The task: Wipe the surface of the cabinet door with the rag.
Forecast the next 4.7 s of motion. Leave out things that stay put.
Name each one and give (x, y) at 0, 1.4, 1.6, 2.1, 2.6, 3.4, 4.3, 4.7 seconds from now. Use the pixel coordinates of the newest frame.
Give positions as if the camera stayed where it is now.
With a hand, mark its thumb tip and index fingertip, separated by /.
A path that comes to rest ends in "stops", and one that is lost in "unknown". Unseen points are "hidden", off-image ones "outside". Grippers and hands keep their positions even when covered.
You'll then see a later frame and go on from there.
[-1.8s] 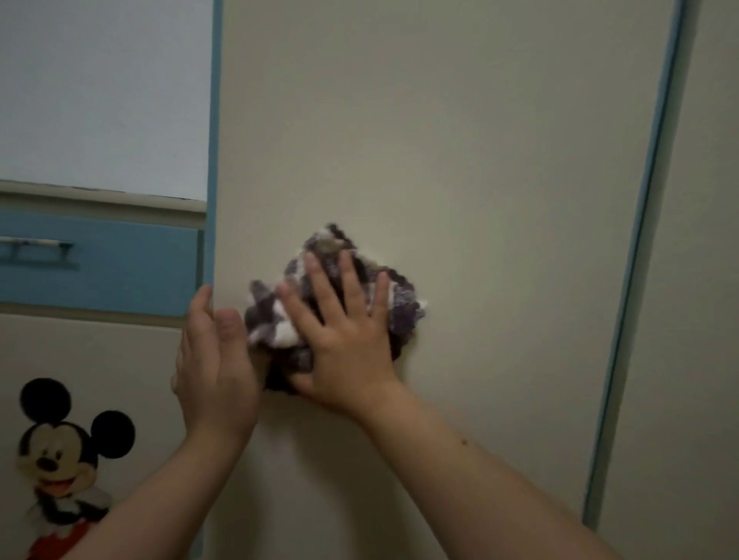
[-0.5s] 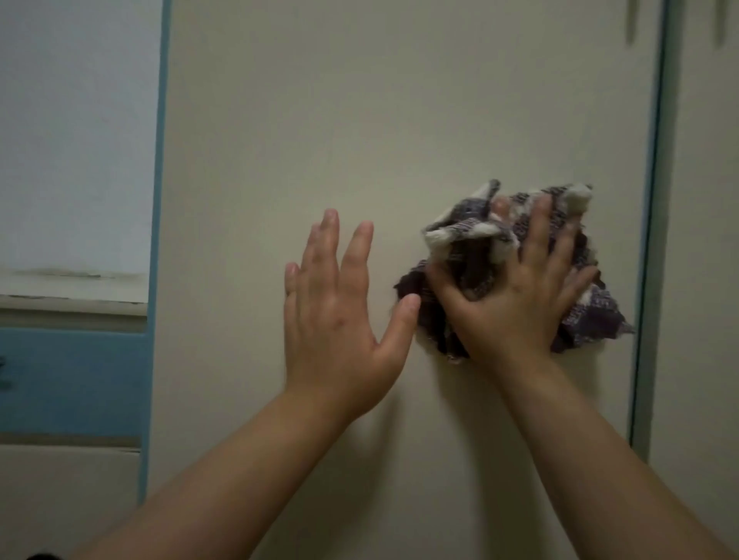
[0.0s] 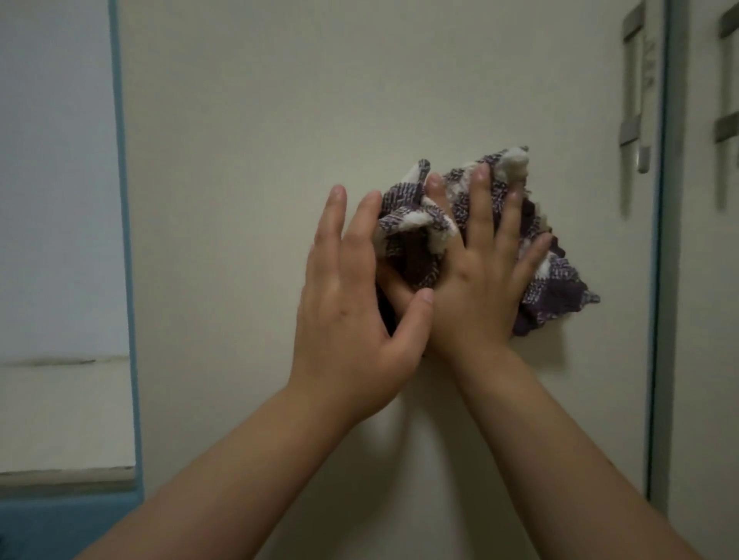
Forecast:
purple and white checkered rag: (483, 242) outside outside outside outside outside outside outside
left hand: (423, 286)/(370, 189) outside outside outside outside outside outside outside
right hand: (378, 254)/(439, 176) outside outside outside outside outside outside outside

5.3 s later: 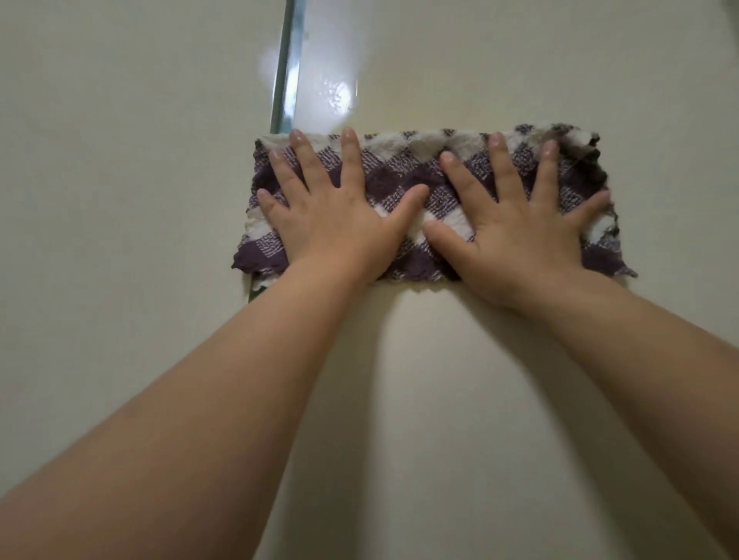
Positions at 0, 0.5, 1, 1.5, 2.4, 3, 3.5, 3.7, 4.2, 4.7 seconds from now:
purple and white checkered rag: (430, 208) (420, 66) (421, 28) (572, 37) (461, 13) (398, 18) (449, 15) (520, 17) (592, 60) (611, 120)
left hand: (422, 184)/(346, 120) (418, 40)/outside (424, 5)/outside (576, 12)/outside outside (383, 7)/outside (452, 0)/outside (526, 3)/outside (609, 44)/outside (619, 105)/(545, 39)
right hand: (426, 215)/(447, 145) (423, 67)/(441, 12) (430, 28)/outside (583, 31)/outside (459, 4)/outside outside outside outside (621, 35)/outside (635, 98)/(662, 49)

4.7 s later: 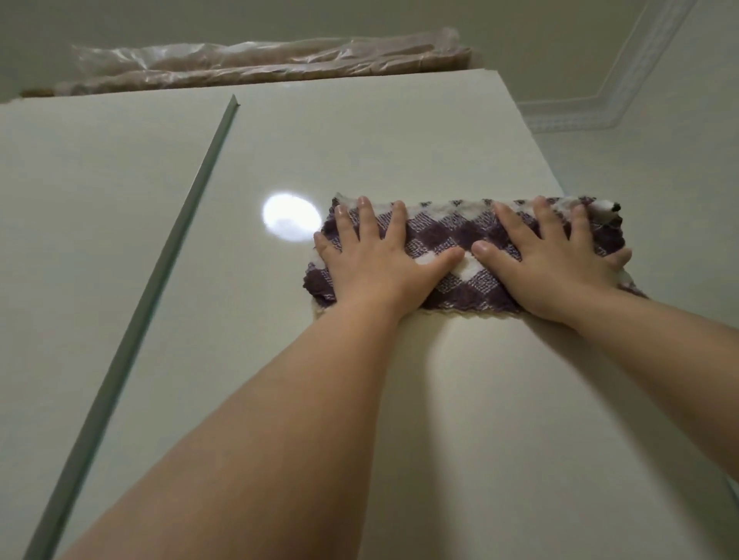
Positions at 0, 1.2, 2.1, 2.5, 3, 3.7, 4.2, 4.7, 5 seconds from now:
purple and white checkered rag: (466, 256) (290, 297) (292, 351) (430, 351) (483, 488) outside outside outside outside
left hand: (461, 247)/(400, 196) (266, 295)/(222, 238) (283, 345)/(225, 279) (426, 347)/(360, 275) (470, 493)/(383, 370) outside/(360, 548) outside outside/(404, 500) outside/(409, 517)
right hand: (476, 240)/(498, 200) (290, 282)/(324, 232) (311, 343)/(340, 277) (449, 340)/(468, 274) (501, 489)/(528, 381) outside outside outside/(601, 507) outside/(618, 522)

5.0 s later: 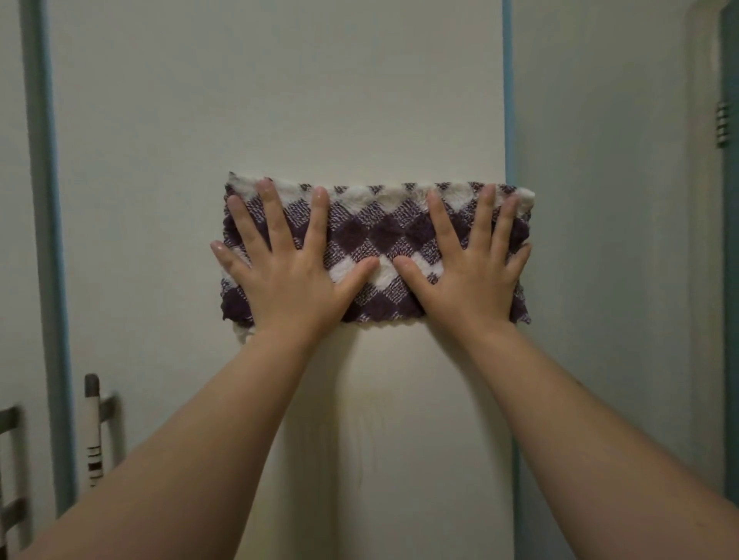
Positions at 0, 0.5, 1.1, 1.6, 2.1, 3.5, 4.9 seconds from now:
purple and white checkered rag: (376, 253) (377, 348) (292, 392) (280, 407) (391, 421) (269, 487) outside
left hand: (374, 254)/(314, 187) (374, 350)/(322, 281) (275, 399)/(210, 326) (270, 408)/(204, 342) (379, 422)/(336, 357) (261, 483)/(216, 430) outside/(119, 519)
right hand: (399, 254)/(438, 189) (402, 348)/(445, 294) (311, 390)/(346, 326) (305, 404)/(325, 344) (414, 422)/(444, 364) (292, 478)/(300, 424) outside/(225, 488)

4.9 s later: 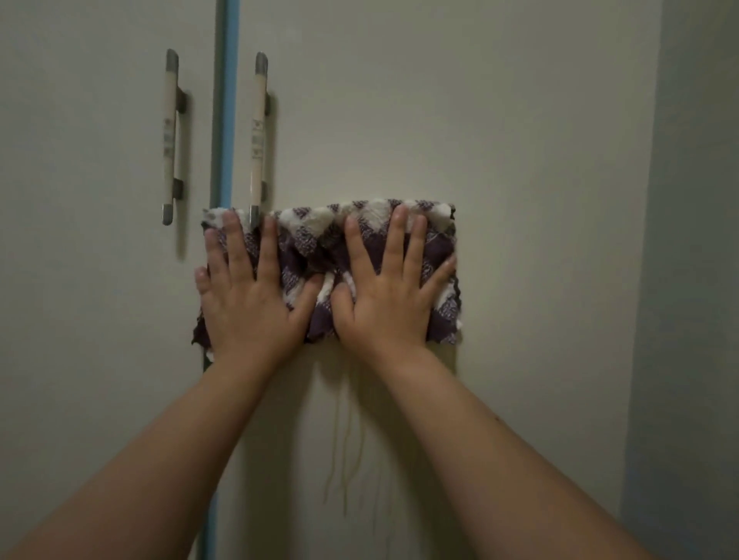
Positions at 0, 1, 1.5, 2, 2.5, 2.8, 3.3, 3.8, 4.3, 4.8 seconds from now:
purple and white checkered rag: (329, 275) (293, 316) (494, 392) (570, 450) (313, 435) (261, 474) (325, 487) (505, 514) outside outside
left hand: (319, 276)/(262, 215) (284, 408)/(223, 356) (288, 447)/(227, 398) (279, 471)/(227, 414) (230, 509)/(207, 419) (251, 512)/(217, 435) (292, 523)/(252, 458) (302, 508)/(259, 455) (307, 511)/(260, 453) (279, 539)/(263, 461)
right hand: (340, 278)/(354, 215) (254, 345)/(268, 284) (445, 392)/(484, 336) (519, 423)/(602, 411) (246, 468)/(288, 378) (217, 516)/(195, 459) (283, 532)/(266, 462) (451, 530)/(453, 455) outside/(538, 535) outside/(437, 534)

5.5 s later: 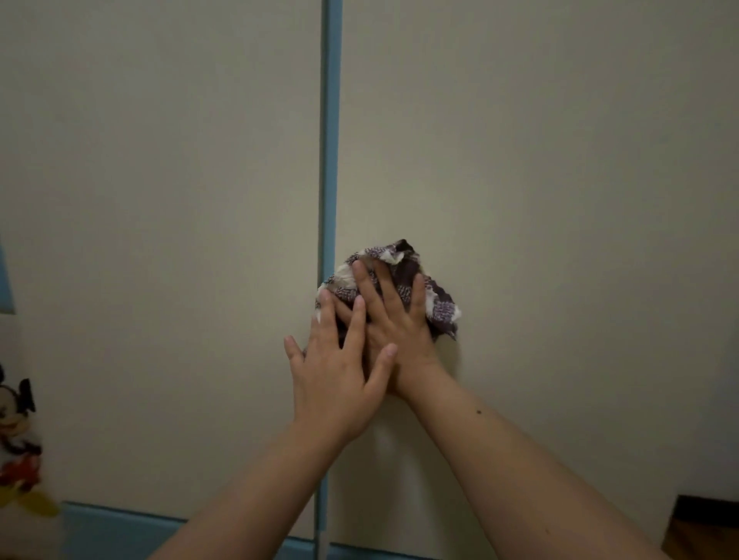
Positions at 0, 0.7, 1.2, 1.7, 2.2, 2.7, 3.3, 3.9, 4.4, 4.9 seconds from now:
purple and white checkered rag: (387, 303) (507, 400) (653, 414) (647, 488) (548, 464) (375, 420) (374, 516) (525, 553) (630, 537) (505, 423)
left hand: (389, 350)/(354, 292) (404, 367)/(351, 320) (410, 368)/(351, 326) (391, 377)/(352, 328) (384, 384)/(353, 328) (347, 437)/(323, 381) (366, 493)/(335, 434) (406, 482)/(358, 424) (419, 488)/(372, 431) (403, 472)/(364, 418)
right hand: (341, 333)/(332, 282) (462, 423)/(459, 363) (588, 415)/(609, 356) (592, 488)/(617, 427) (488, 473)/(521, 406) (339, 455)/(327, 397) (375, 541)/(344, 499) outside/(478, 528) (575, 522)/(645, 473) (447, 439)/(474, 371)

